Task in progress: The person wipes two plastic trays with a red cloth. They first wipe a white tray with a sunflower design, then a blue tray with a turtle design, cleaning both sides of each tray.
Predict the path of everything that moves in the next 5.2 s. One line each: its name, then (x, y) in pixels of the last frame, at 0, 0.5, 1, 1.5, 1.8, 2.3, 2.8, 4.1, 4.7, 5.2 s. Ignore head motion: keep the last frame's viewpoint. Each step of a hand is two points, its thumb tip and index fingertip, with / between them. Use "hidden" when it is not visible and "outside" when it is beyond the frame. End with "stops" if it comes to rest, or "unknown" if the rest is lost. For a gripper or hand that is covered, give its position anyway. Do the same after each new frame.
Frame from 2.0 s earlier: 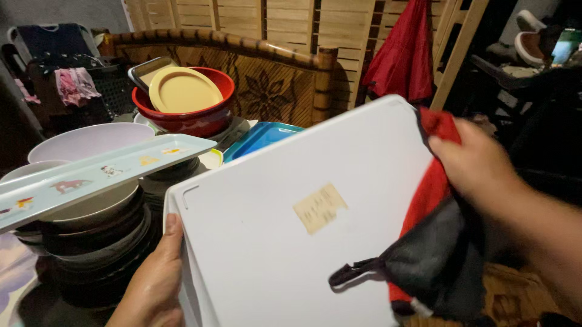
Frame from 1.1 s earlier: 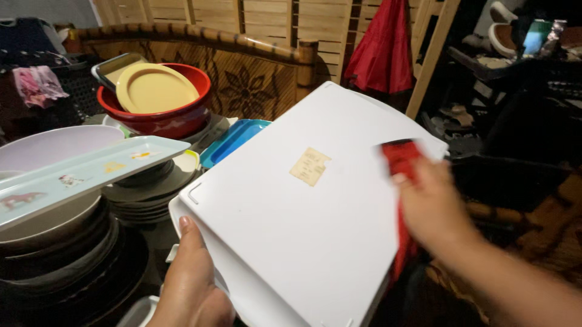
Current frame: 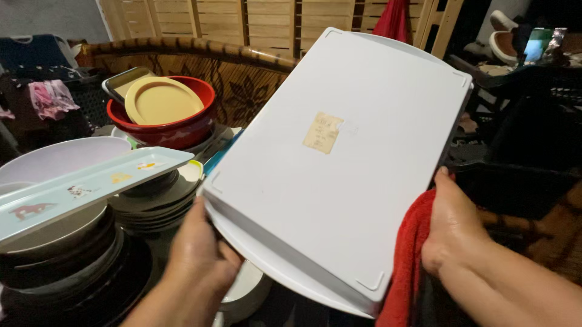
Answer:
white sunflower tray: (335, 163) (328, 186) (317, 181) (259, 136) (196, 129) (221, 206) (246, 225) (85, 178) outside outside
red and grey cloth: (407, 259) (414, 270) (397, 275) (349, 285) (274, 291) (177, 310) stops
left hand: (199, 192)/(226, 192) (205, 194)/(206, 186) (170, 209)/(204, 214) (28, 189)/(107, 181) outside outside/(16, 219) outside/(48, 262) outside unknown
right hand: (438, 168)/(409, 176) (433, 185)/(408, 196) (425, 188)/(398, 197) (378, 170)/(348, 188) (294, 194)/(271, 203) (351, 200)/(313, 238) unknown

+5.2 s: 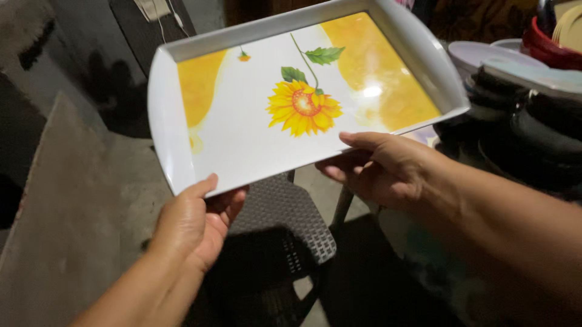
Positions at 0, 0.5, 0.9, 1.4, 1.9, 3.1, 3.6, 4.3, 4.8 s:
white sunflower tray: (300, 95) (281, 143) (267, 153) (249, 179) (235, 200) (248, 206) (248, 206) hidden hidden
left hand: (215, 173)/(218, 167) (214, 191)/(220, 186) (206, 196)/(214, 195) (198, 217)/(201, 212) (190, 232)/(194, 230) (256, 214)/(263, 214) (412, 193)/(418, 199) outside outside
right hand: (347, 135)/(338, 145) (338, 177)/(331, 179) (316, 182)/(315, 184) (282, 201)/(286, 197) (273, 210)/(290, 195) (322, 195)/(333, 187) (551, 221)/(526, 219) outside outside

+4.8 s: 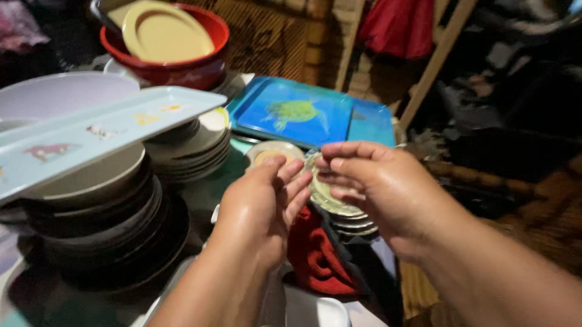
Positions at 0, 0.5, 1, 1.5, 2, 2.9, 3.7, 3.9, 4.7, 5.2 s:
red and grey cloth: (323, 259) (323, 259) (323, 259) (323, 259) (323, 259) (323, 259) (359, 262) (434, 217) (358, 172) (336, 154)
small blue turtle tray: (296, 113) (296, 113) (296, 113) (330, 111) (328, 112) (362, 102) (298, 122) (330, 142) (373, 165) (368, 165)
left hand: (273, 157)/(285, 158) (304, 128)/(311, 131) (302, 126)/(303, 132) (308, 135)/(310, 140) (300, 134)/(302, 139) (300, 96)/(315, 106) (251, 145)/(278, 137) (284, 160)/(304, 161) (289, 176)/(300, 167) (271, 185)/(294, 189)
right hand: (333, 158)/(322, 152) (350, 128)/(341, 128) (362, 150)/(359, 144) (350, 151)/(353, 159) (355, 154)/(357, 155) (443, 137)/(425, 134) (390, 217)/(389, 215) (465, 127)/(473, 119) (355, 213)/(346, 175) (343, 182)/(336, 161)

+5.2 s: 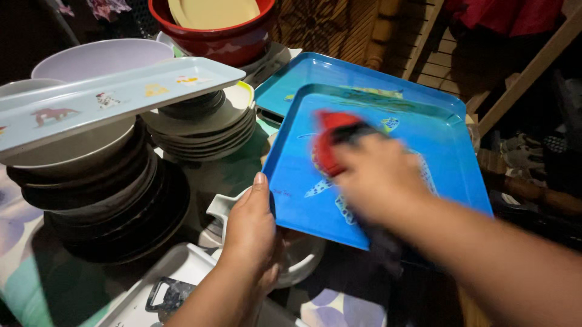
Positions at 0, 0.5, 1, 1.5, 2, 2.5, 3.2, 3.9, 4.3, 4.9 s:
red and grey cloth: (344, 145) (333, 181) (408, 155) (335, 158) (320, 132) (330, 132) (406, 203) (378, 174) (347, 193) (373, 191)
small blue turtle tray: (377, 163) (373, 165) (368, 173) (374, 172) (369, 171) (367, 169) (356, 184) (371, 190) (368, 188) (364, 190)
left hand: (258, 173)/(286, 180) (251, 158)/(277, 165) (258, 157)/(281, 168) (271, 163)/(274, 176) (270, 167)/(271, 179) (276, 155)/(276, 163) (277, 159)/(276, 171) (281, 193)/(278, 204) (275, 195)/(275, 207) (273, 191)/(276, 205)
right hand: (345, 181)/(342, 154) (296, 225)/(294, 204) (383, 167)/(393, 149) (309, 194)/(298, 160) (298, 158)/(278, 133) (315, 143)/(309, 113) (407, 188)/(418, 176) (346, 229)/(348, 165) (357, 235)/(331, 203) (404, 223)/(388, 197)

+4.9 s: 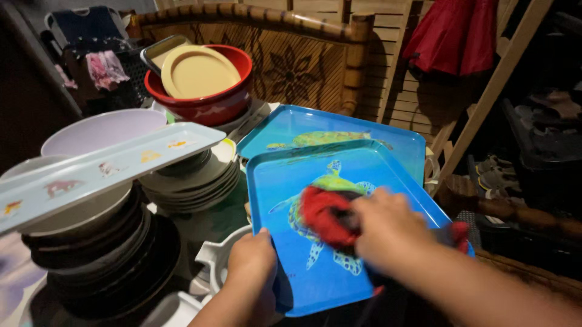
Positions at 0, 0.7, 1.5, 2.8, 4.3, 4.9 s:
red and grey cloth: (341, 218) (325, 237) (343, 217) (348, 268) (413, 300) (443, 307)
small blue turtle tray: (346, 218) (346, 208) (337, 214) (304, 203) (353, 174) (455, 196)
clear glass plate: hidden hidden hidden hidden (339, 248) (333, 223)
left hand: (264, 227)/(268, 240) (256, 216)/(279, 226) (262, 230)/(295, 237) (268, 239)/(283, 235) (317, 199)/(316, 186) (298, 217)/(285, 222)
right hand: (373, 243)/(360, 222) (319, 316)/(319, 273) (303, 249)/(312, 223) (361, 323)/(336, 280) (423, 201)/(397, 210) (466, 234)/(443, 227)

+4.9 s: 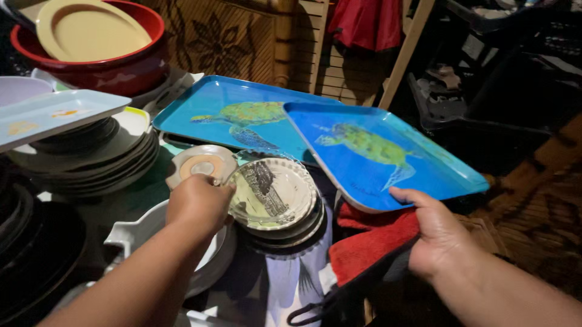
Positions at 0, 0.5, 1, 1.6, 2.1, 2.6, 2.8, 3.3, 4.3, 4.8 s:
red and grey cloth: (373, 254) (364, 252) (361, 223) (352, 216) (342, 227) (322, 289) (334, 289) (248, 234) (248, 204) (319, 175)
small blue turtle tray: (380, 153) (364, 157) (359, 132) (340, 117) (312, 129) (268, 153) (241, 179) (241, 202) (241, 85) (235, 113)
clear glass plate: (271, 193) (273, 189) (275, 185) (202, 161) (199, 165) hidden hidden hidden hidden hidden
left hand: (233, 189)/(220, 197) (227, 183)/(222, 187) (230, 174)/(225, 178) (176, 166)/(179, 174) (166, 173)/(163, 175) (208, 193)/(233, 184) (182, 222)/(205, 215) (122, 234)/(187, 227) (117, 90)/(183, 95) (131, 131)/(184, 132)
right hand: (389, 186)/(371, 183) (378, 192)/(366, 190) (373, 166)/(362, 164) (357, 152)/(346, 153) (342, 165)/(332, 165) (317, 185)/(296, 195) (343, 197)/(325, 206) (230, 274)/(212, 193) (275, 200)/(243, 196) (343, 200)/(315, 184)

